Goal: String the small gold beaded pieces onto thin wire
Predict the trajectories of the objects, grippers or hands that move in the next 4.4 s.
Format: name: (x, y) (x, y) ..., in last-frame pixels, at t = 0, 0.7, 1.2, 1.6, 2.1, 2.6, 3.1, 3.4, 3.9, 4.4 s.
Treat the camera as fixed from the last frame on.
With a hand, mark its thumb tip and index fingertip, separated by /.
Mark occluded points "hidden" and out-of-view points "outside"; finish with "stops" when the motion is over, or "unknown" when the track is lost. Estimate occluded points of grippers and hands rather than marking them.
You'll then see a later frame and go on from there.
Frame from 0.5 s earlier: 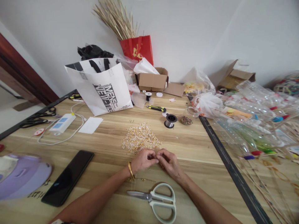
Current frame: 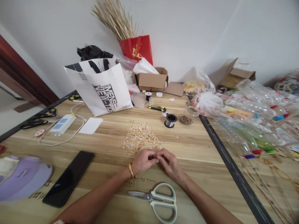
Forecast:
left hand: (160, 160)/(156, 164) (159, 156)/(156, 160) (159, 156)/(156, 160) (158, 156)/(156, 159) (160, 154)/(156, 159) (159, 154)/(156, 158) stops
right hand: (158, 157)/(156, 160) (163, 154)/(160, 150) (160, 155)/(157, 155) (160, 155)/(159, 157) (160, 155)/(159, 158) (159, 158)/(156, 159) (158, 159)/(155, 160) (159, 157)/(157, 158) stops

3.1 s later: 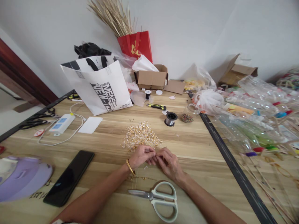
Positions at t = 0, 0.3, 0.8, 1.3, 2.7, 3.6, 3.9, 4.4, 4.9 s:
left hand: (160, 154)/(156, 157) (158, 154)/(156, 156) (157, 154)/(157, 155) (158, 154)/(158, 155) (156, 150)/(155, 152) (158, 152)/(156, 153) (158, 150)/(155, 151) (156, 148)/(154, 149) (158, 151)/(156, 148)
right hand: (158, 158)/(155, 159) (159, 156)/(157, 157) (160, 152)/(158, 153) (159, 154)/(157, 155) (160, 155)/(161, 159) stops

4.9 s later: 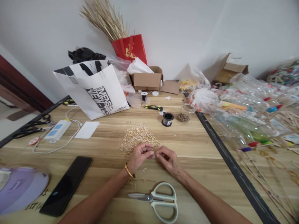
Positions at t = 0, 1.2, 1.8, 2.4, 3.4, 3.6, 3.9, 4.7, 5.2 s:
left hand: (156, 153)/(154, 150) (153, 156)/(154, 158) (155, 157)/(156, 159) (155, 156)/(154, 157) (155, 156)/(153, 155) (155, 156)/(153, 156) (154, 156)/(153, 157) (155, 157)/(154, 155) (153, 157)/(155, 155)

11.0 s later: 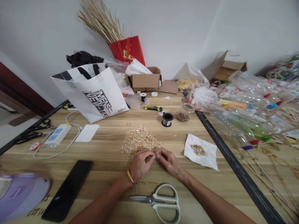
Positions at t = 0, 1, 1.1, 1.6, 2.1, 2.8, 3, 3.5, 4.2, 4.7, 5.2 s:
left hand: (154, 156)/(156, 159) (154, 155)/(154, 158) (154, 154)/(154, 158) (152, 152)/(152, 156) (152, 151)/(151, 155) (153, 153)/(151, 156) (153, 152)/(151, 155) (149, 148)/(148, 151) (155, 158)/(155, 160) (155, 160)/(157, 152) (155, 159)/(157, 160)

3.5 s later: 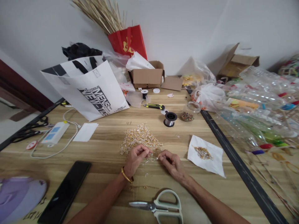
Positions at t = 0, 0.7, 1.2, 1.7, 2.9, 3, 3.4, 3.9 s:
left hand: (150, 151)/(149, 154) (157, 161)/(157, 164) (157, 163)/(158, 155) (157, 163)/(158, 163) (156, 162)/(157, 163) (156, 161)/(156, 163) stops

